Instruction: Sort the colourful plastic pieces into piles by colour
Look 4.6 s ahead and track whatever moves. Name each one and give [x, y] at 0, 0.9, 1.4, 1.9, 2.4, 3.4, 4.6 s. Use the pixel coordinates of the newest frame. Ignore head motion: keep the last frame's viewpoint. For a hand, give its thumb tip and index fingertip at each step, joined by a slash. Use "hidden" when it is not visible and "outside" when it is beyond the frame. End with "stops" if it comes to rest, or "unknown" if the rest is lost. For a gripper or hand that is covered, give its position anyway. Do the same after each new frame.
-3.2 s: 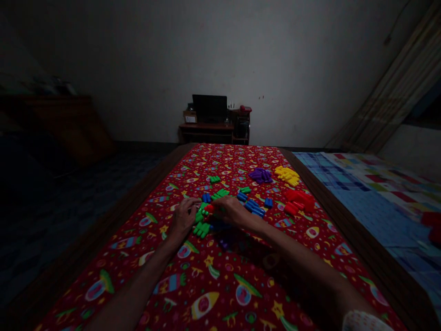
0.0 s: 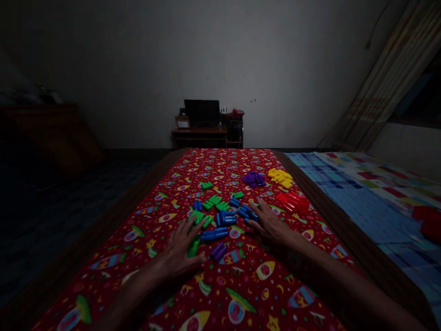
green plastic piece: [238, 195] hidden hidden [246, 197] [260, 198] hidden hidden
green plastic piece: [206, 186] [206, 186] [206, 186] [206, 186] [222, 201] hidden hidden
green plastic piece: hidden hidden hidden hidden hidden [232, 203] [258, 200]
blue plastic piece: hidden [230, 201] [232, 207] [234, 213] stops
bunch of blue plastic pieces: [229, 219] [224, 221] [220, 236] stops
left hand: [202, 254]/[203, 222] [216, 184]/[219, 187] [199, 202]/[202, 197] [205, 211]/[204, 203] [217, 208]/[221, 201] [227, 198]/[227, 192] [216, 207]/[219, 196]
right hand: [250, 223]/[247, 206] [230, 198]/[228, 189] [227, 201]/[223, 193] [246, 201]/[245, 200] [239, 202]/[235, 194] [235, 204]/[231, 199] [225, 213]/[221, 207]

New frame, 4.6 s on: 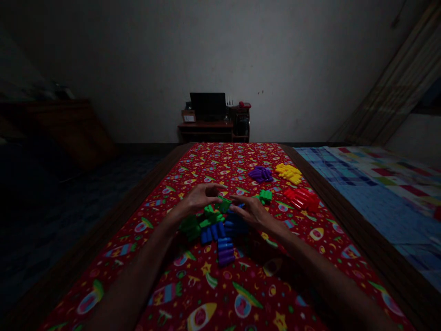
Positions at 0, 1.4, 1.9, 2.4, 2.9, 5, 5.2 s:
green plastic piece: hidden [217, 219] [218, 217] [225, 205] [269, 189] hidden hidden
green plastic piece: hidden hidden hidden hidden hidden [197, 213] [209, 202]
green plastic piece: hidden hidden hidden hidden hidden [202, 222] [208, 213]
left hand: [223, 201]/[225, 191] [216, 212]/[217, 209] [216, 213]/[215, 214] [225, 209]/[224, 201] [206, 224]/[209, 222] [195, 218]/[197, 211] [206, 207]/[207, 204]
right hand: [231, 207]/[228, 202] [256, 191]/[253, 191] [245, 196]/[242, 200] [232, 208]/[228, 200] [273, 190]/[274, 192] [252, 190]/[252, 198] [240, 203]/[235, 200]

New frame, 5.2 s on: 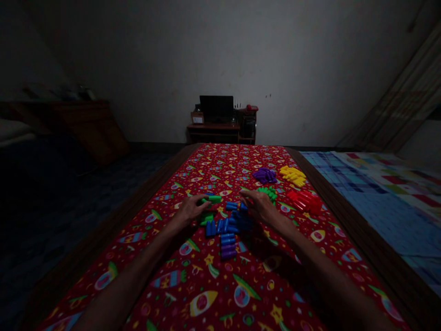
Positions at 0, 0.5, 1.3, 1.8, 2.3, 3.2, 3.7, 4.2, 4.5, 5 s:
purple plastic piece: [228, 252] [228, 252] [228, 252] [228, 252] [228, 252] hidden hidden [241, 184] [268, 165] hidden
green plastic piece: [214, 199] [264, 183] hidden hidden hidden hidden hidden hidden hidden hidden
green plastic piece: [213, 209] [227, 188] [252, 189] hidden hidden hidden hidden hidden hidden hidden
green plastic piece: [207, 220] hidden hidden [208, 216] [228, 203] [263, 188] hidden hidden hidden hidden
bunch of blue plastic pieces: [228, 226] [228, 226] [228, 226] [228, 226] [228, 226] [227, 205] [220, 214] [223, 213] stops
left hand: [211, 203]/[212, 201] [236, 190]/[230, 197] [241, 191]/[242, 190] [206, 223]/[212, 213] [229, 206]/[230, 197] [243, 222]/[249, 213] [212, 197]/[218, 195] stops
right hand: [243, 200]/[238, 198] [265, 184]/[266, 193] [251, 194]/[246, 185] [265, 186]/[262, 186] [234, 207]/[230, 200] [263, 187]/[261, 185] [222, 232]/[219, 224] [244, 187]/[241, 186] [269, 164]/[266, 164] [263, 166]/[265, 172]

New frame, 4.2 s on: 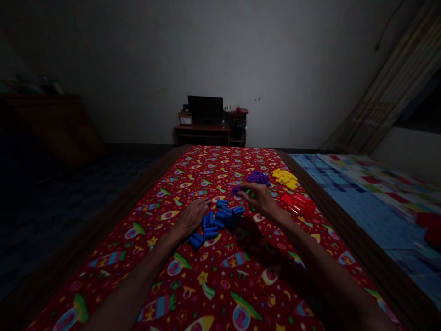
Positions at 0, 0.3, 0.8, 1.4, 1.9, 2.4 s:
purple plastic piece: [236, 190] [261, 169] hidden hidden hidden hidden
bunch of blue plastic pieces: [216, 222] [216, 222] [216, 222] [214, 227] [221, 234] [219, 238]
left hand: [207, 207]/[211, 202] [205, 205]/[211, 203] [205, 205]/[211, 202] [218, 206]/[225, 202] [219, 219]/[227, 218] [217, 225]/[223, 221]
right hand: [240, 193]/[236, 191] [262, 167]/[260, 168] [258, 170]/[260, 176] [220, 238]/[219, 216] [240, 235]/[234, 226] [257, 233]/[255, 227]

